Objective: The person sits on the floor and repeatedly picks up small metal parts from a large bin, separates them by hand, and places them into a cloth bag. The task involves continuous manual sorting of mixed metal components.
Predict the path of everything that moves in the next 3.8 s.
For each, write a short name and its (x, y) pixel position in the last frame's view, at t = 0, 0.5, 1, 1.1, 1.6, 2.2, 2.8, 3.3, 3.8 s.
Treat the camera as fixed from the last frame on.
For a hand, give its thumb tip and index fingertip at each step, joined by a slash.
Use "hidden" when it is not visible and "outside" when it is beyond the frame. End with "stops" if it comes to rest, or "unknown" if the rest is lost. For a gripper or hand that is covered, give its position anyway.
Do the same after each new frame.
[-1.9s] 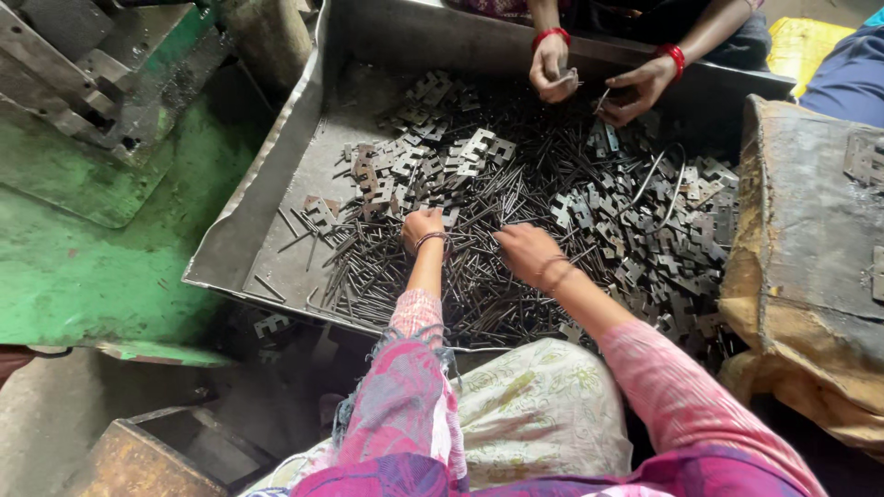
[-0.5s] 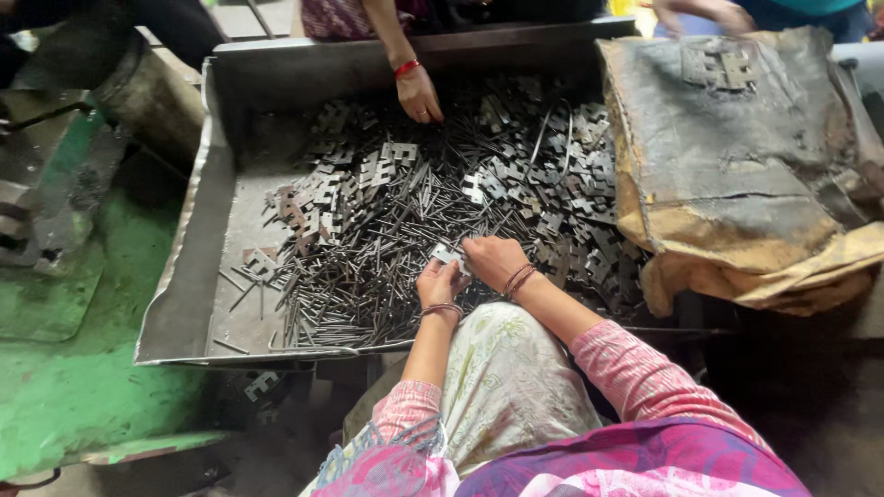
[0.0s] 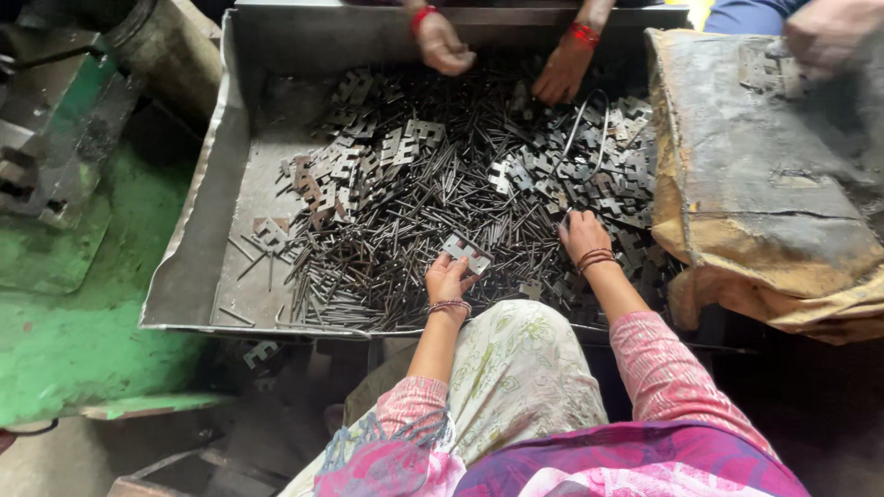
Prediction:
notched metal hinge leaf: (467, 254) (467, 250) (469, 254) (469, 257) (466, 266) (462, 247) (507, 215) (771, 193) hidden
dark notched metal hinge leaf: (565, 224) (493, 234) (485, 236) (478, 254) (474, 264) (467, 250) (511, 217) (773, 196) hidden
left hand: (464, 258)/(462, 243) (465, 254)/(464, 241) (465, 257)/(469, 244) (466, 257)/(471, 245) (467, 262)/(474, 252) (470, 259)/(475, 250) (501, 238)/(502, 221) (337, 226)/(336, 217) (343, 203)/(334, 199)
right hand: (559, 224)/(569, 218) (515, 221)/(510, 216) (479, 231)/(473, 231) (464, 244)/(462, 245) (459, 251)/(443, 243) (472, 266)/(466, 228) (522, 231)/(512, 202) (745, 203)/(759, 195) unknown

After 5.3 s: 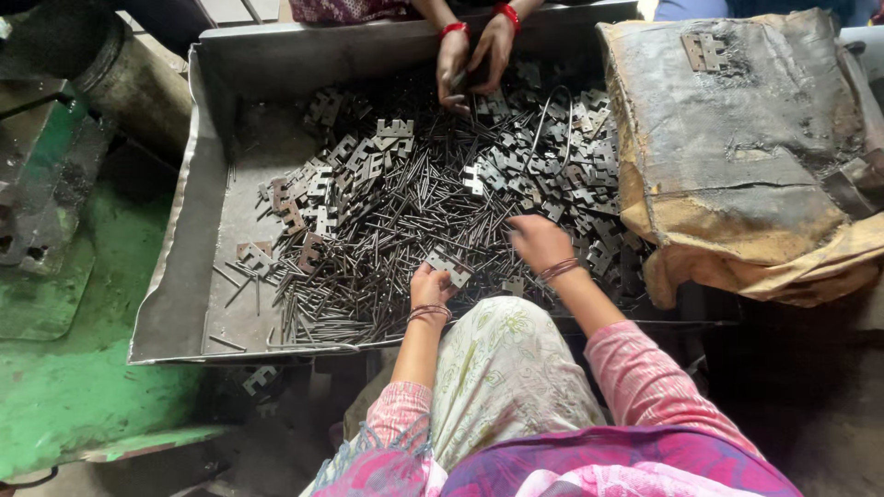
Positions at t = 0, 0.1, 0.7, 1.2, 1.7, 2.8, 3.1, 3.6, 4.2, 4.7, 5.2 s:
notched metal hinge leaf: (447, 266) (448, 267) (458, 265) (460, 263) (460, 268) (442, 256) (471, 232) (538, 219) (638, 200) (753, 178) (753, 178)
dark notched metal hinge leaf: hidden hidden (524, 228) (467, 238) (453, 264) (449, 258) (477, 234) (544, 221) (648, 200) (766, 176) (766, 176)
left hand: (446, 274)/(445, 256) (447, 274)/(446, 257) (457, 272)/(455, 254) (458, 271)/(456, 253) (448, 268)/(453, 256) (446, 261)/(451, 258) (464, 241)/(468, 230) (329, 248)/(326, 243) (304, 236)/(317, 255) (443, 240)/(448, 237) (453, 242)/(454, 238)
right hand: (513, 239)/(512, 224) (542, 239)/(542, 226) (524, 237)/(521, 222) (461, 238)/(454, 230) (451, 274)/(452, 270) (455, 276)/(444, 240) (480, 250)/(471, 225) unknown

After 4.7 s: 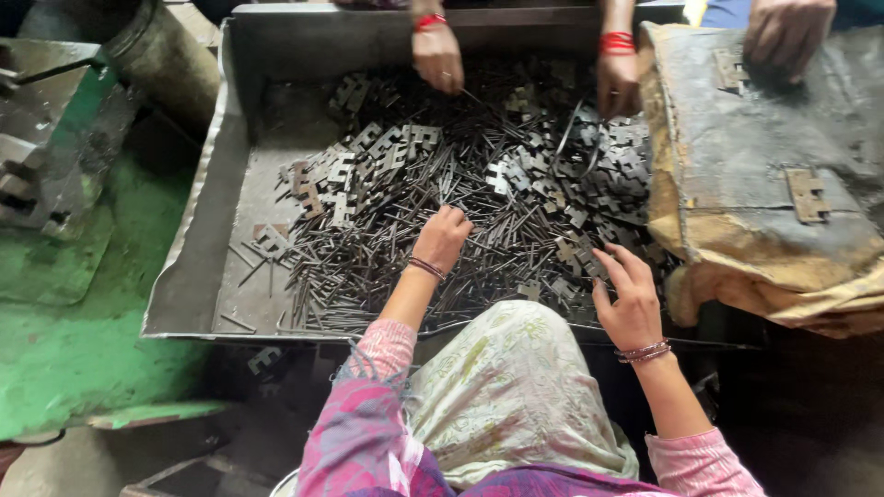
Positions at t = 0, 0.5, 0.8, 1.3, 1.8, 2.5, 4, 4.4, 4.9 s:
notched metal hinge leaf: hidden (477, 234) (460, 217) (451, 265) (449, 269) (443, 259) (436, 256) (457, 242) (485, 235)
dark notched metal hinge leaf: hidden hidden hidden hidden (498, 229) (438, 263) (440, 254) (462, 244) (496, 224)
left hand: (462, 232)/(467, 229) (472, 234)/(473, 230) (462, 227)/(458, 211) (456, 257)/(450, 251) (444, 249)/(442, 248) (439, 255)/(439, 248) (425, 244)/(434, 246) (443, 236)/(457, 237) (465, 234)/(480, 230)
right hand: (598, 281)/(598, 248) (601, 259)/(598, 243) (588, 258)/(595, 249) (562, 229)/(561, 214) (496, 229)/(492, 220) (443, 260)/(439, 249) (449, 277)/(430, 241) (469, 258)/(452, 228) (499, 239)/(504, 199)

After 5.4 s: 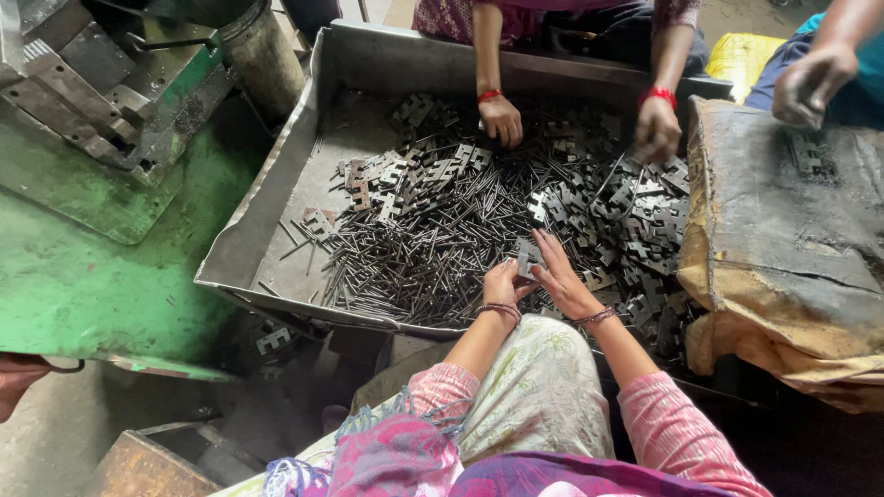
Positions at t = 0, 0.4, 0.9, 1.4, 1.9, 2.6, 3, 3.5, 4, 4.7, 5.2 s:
notched metal hinge leaf: hidden hidden hidden hidden hidden hidden (428, 239) (472, 257) (446, 258) (445, 265) (437, 256)
dark notched metal hinge leaf: hidden hidden hidden hidden hidden (427, 219) (459, 227) (482, 251) (484, 246) (485, 246) (442, 261)
left hand: (512, 262)/(526, 262) (526, 255)/(537, 256) (527, 236)/(531, 225) (495, 255)/(499, 250) (389, 230)/(394, 222) (381, 227)/(383, 220) (429, 252)/(427, 236) (486, 276)/(481, 250) (452, 276)/(443, 251) stops
right hand: (535, 266)/(539, 229) (542, 286)/(533, 253) (757, 226)/(760, 203) (738, 234)/(756, 215) (483, 276)/(470, 253) (438, 238)/(431, 232) (457, 232)/(453, 223) (482, 255)/(481, 243) (481, 256)/(479, 245) (483, 250)/(487, 247) (453, 279)/(451, 267)

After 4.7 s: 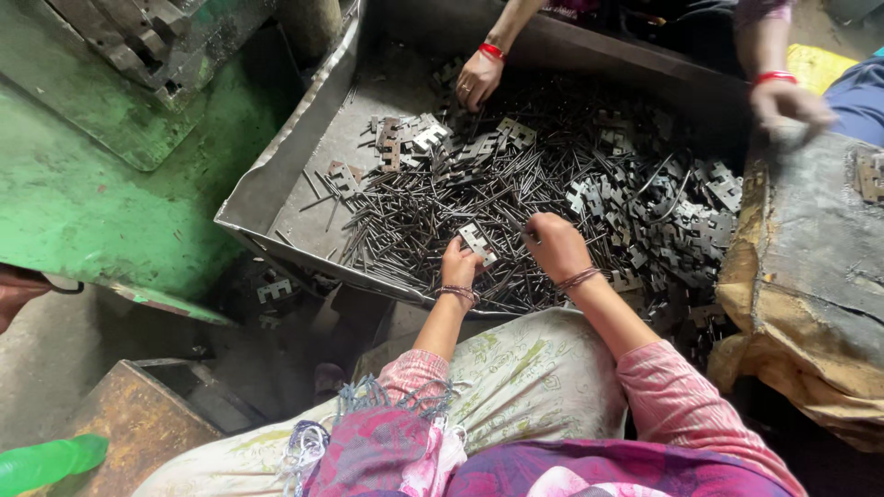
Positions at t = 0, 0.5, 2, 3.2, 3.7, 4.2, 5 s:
notched metal hinge leaf: (478, 244) (474, 235) (480, 232) (507, 217) hidden hidden hidden
dark notched metal hinge leaf: (530, 232) (478, 240) (487, 235) (510, 222) hidden hidden hidden
left hand: (480, 258)/(472, 232) (482, 253)/(478, 231) (484, 253)/(475, 231) (509, 251)/(508, 213) (482, 235)/(488, 216) (405, 197)/(405, 185) (428, 168)/(424, 163)
right hand: (527, 236)/(531, 234) (489, 261)/(490, 249) (490, 247)/(501, 223) (512, 237)/(514, 212) (864, 255)/(872, 250) (767, 242)/(775, 223) (529, 267)/(518, 244)

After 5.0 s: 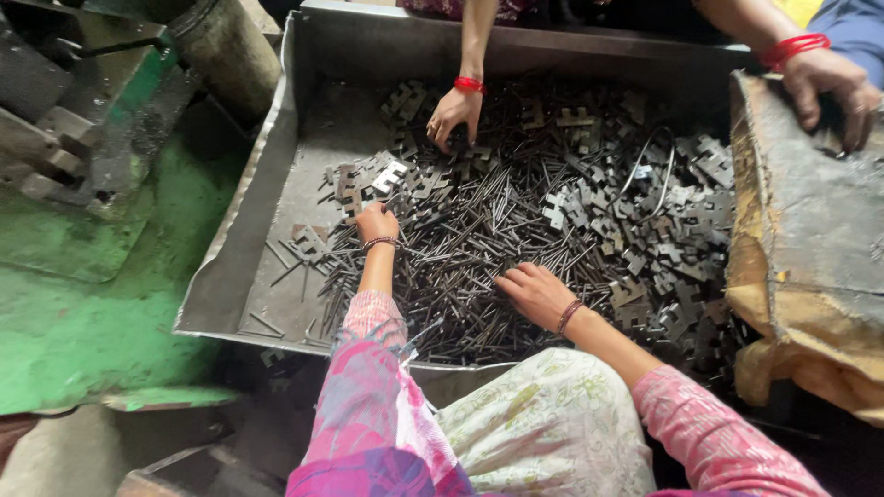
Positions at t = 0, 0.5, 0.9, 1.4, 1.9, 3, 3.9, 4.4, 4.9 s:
notched metal hinge leaf: hidden (443, 262) (512, 293) (502, 287) (502, 293) (512, 291) (500, 285) (506, 286) (698, 232)
dark notched metal hinge leaf: hidden hidden hidden hidden (617, 293) (608, 282) (513, 289) (514, 289) (705, 235)
left hand: (389, 208)/(384, 203) (431, 272)/(433, 261) (494, 289)/(499, 276) (500, 289)/(486, 263) (487, 290)/(482, 274) (495, 287)/(493, 270) (485, 284)/(490, 265) (490, 282)/(496, 265) (629, 257)/(630, 226)
right hand: (513, 301)/(497, 280) (530, 296)/(522, 281) (559, 296)/(546, 281) (536, 319)/(518, 300) (622, 290)/(614, 270) (619, 299)/(624, 268) (515, 311)/(509, 268) (523, 309)/(511, 267) (705, 265)/(717, 226)

